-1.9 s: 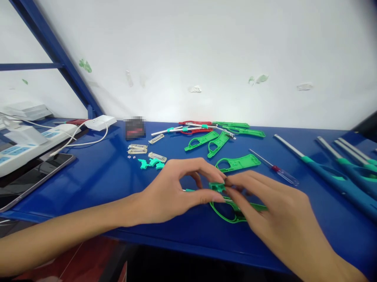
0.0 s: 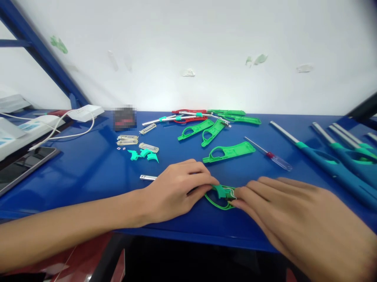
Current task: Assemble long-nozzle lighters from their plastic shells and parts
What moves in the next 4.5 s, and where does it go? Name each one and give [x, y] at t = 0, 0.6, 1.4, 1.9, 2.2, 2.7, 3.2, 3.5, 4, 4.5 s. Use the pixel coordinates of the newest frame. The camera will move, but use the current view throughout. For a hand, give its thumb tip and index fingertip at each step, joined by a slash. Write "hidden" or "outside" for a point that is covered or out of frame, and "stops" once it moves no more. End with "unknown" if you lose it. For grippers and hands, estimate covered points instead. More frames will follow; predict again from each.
teal plastic trigger: [220, 191] [220, 192] [221, 193] [221, 193] [220, 193] [221, 193] [221, 191] [224, 193] [224, 197] [223, 199]
left hand: [211, 185]/[220, 186] [211, 186]/[219, 185] [211, 186]/[219, 186] [212, 185]/[220, 187] [211, 185]/[220, 188] [211, 186]/[218, 186] [210, 182]/[221, 184] [213, 186]/[223, 187] [220, 195]/[223, 192] [217, 193]/[222, 191]
right hand: [263, 215]/[238, 209] [269, 219]/[240, 214] [243, 198]/[234, 197] [241, 194]/[237, 197] [238, 190]/[236, 195] [238, 188]/[236, 192] [238, 194]/[234, 195] [236, 195]/[236, 195] [235, 198]/[237, 201] [240, 203]/[241, 206]

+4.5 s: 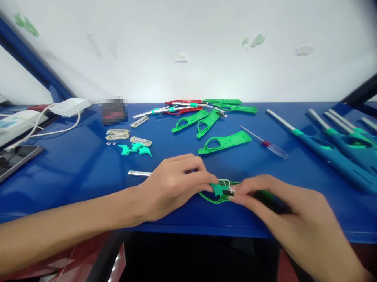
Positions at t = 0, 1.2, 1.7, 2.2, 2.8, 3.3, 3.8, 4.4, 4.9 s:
green lighter shell with metal nozzle: [227, 195] [229, 201] [230, 202] [230, 204] stops
teal plastic trigger: [218, 190] [218, 203] [219, 204] [218, 205] [219, 202] [218, 199] [218, 198] [218, 199] [217, 204]
black igniter with white wires: [229, 192] [228, 208] [228, 209] [228, 211] [229, 208] [229, 205] [229, 204] [228, 203] [228, 210]
left hand: [212, 184]/[217, 182] [206, 190]/[220, 200] [206, 189]/[220, 201] [205, 188]/[217, 201] [206, 186]/[215, 198] [207, 187]/[220, 190] [211, 190]/[220, 191] [210, 192]/[219, 192] [202, 185]/[219, 197]
right hand: [235, 193]/[236, 196] [243, 200]/[251, 225] [243, 201]/[261, 230] [245, 202]/[260, 234] [245, 200]/[270, 232] [240, 202]/[272, 228] [239, 202]/[270, 226] [233, 200]/[268, 222] [245, 200]/[264, 232]

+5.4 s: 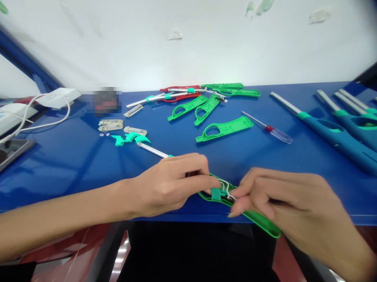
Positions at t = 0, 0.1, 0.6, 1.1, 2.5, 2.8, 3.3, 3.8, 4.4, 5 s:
green lighter shell with metal nozzle: [227, 194] [228, 195] [227, 195] [226, 189] stops
teal plastic trigger: [216, 193] [216, 194] [217, 190] [217, 185] [219, 183] [219, 183] [219, 184] [220, 185] [217, 182] [214, 184]
black igniter with white wires: [227, 200] [228, 200] [229, 197] [230, 193] [235, 185] [235, 185] [234, 186] [234, 185] [232, 185] [230, 186]
left hand: [202, 175]/[219, 187] [202, 175]/[219, 188] [208, 180]/[224, 181] [207, 176]/[224, 179] [206, 176]/[220, 175] [205, 176]/[219, 176] [207, 176]/[219, 177] [205, 176]/[220, 176] [191, 166]/[220, 176] [191, 167]/[220, 178]
right hand: [242, 191]/[275, 222] [241, 191]/[275, 226] [242, 197]/[275, 226] [238, 195]/[253, 213] [250, 189]/[251, 203] [242, 186]/[237, 185] [233, 188]/[236, 187] [233, 188]/[240, 188] [237, 187]/[241, 193] [235, 187]/[240, 195]

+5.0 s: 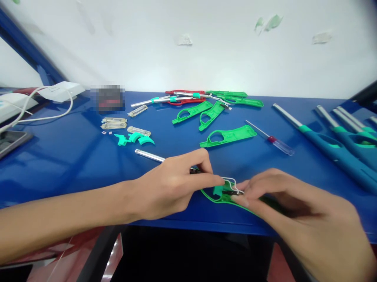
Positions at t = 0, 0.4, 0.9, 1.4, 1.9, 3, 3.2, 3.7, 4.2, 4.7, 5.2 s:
left hand: [195, 172]/[225, 185] [195, 169]/[225, 183] [199, 167]/[225, 181] [202, 166]/[225, 179] [201, 163]/[224, 180] [205, 166]/[224, 180] [203, 165]/[223, 181] [203, 164]/[225, 183] [205, 166]/[224, 182] [208, 167]/[225, 177] [203, 168]/[226, 176]
right hand: [239, 195]/[244, 204] [241, 197]/[247, 209] [236, 201]/[242, 208] [238, 201]/[240, 207] [237, 203]/[240, 208] [237, 198]/[238, 207] [239, 199]/[239, 208] [241, 197]/[240, 207] [241, 200]/[243, 209] [244, 197]/[246, 208] [248, 197]/[249, 214]

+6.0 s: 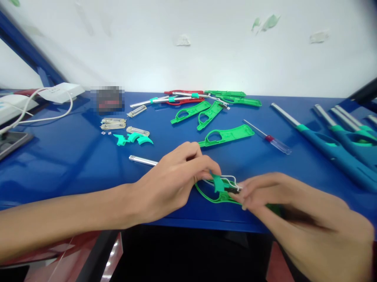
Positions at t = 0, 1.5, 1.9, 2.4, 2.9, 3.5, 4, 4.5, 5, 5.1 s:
teal plastic trigger: [219, 184] [222, 190] [223, 191] [225, 189] [224, 193] [222, 189] [219, 193] [219, 195] [220, 193] [220, 191]
black igniter with white wires: [233, 190] [234, 192] [234, 194] [236, 193] [235, 196] [237, 192] [232, 198] [233, 200] [232, 199] [232, 197]
left hand: [204, 168]/[217, 174] [199, 171]/[219, 183] [201, 173]/[219, 185] [212, 173]/[219, 185] [209, 182]/[223, 191] [215, 183]/[224, 180] [206, 180]/[220, 183] [205, 180]/[221, 187] [208, 182]/[222, 185] [210, 183]/[224, 184]
right hand: [249, 195]/[249, 212] [235, 193]/[244, 197] [234, 197]/[244, 197] [233, 191]/[248, 197] [230, 198]/[245, 204] [240, 195]/[252, 190] [236, 194]/[244, 200] [241, 197]/[244, 209] [244, 195]/[248, 208] [245, 195]/[250, 209]

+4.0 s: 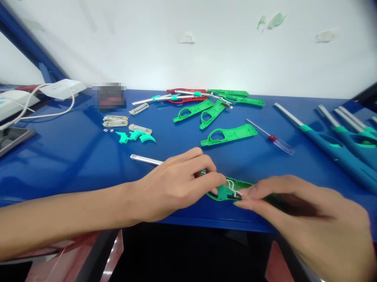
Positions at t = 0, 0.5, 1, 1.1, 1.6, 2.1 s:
teal plastic trigger: [222, 192] [223, 194] [223, 193] [223, 190] [221, 185] [220, 181]
black igniter with white wires: [235, 197] [236, 200] [235, 198] [235, 196] [232, 192] [229, 188]
left hand: [209, 179]/[223, 183] [209, 179]/[225, 186] [211, 181]/[225, 185] [213, 182]/[227, 183] [214, 177]/[222, 180] [213, 172]/[219, 173]
right hand: [240, 193]/[247, 200] [244, 197]/[247, 208] [247, 195]/[251, 208] [248, 195]/[253, 208] [242, 196]/[240, 200] [239, 192]/[234, 197]

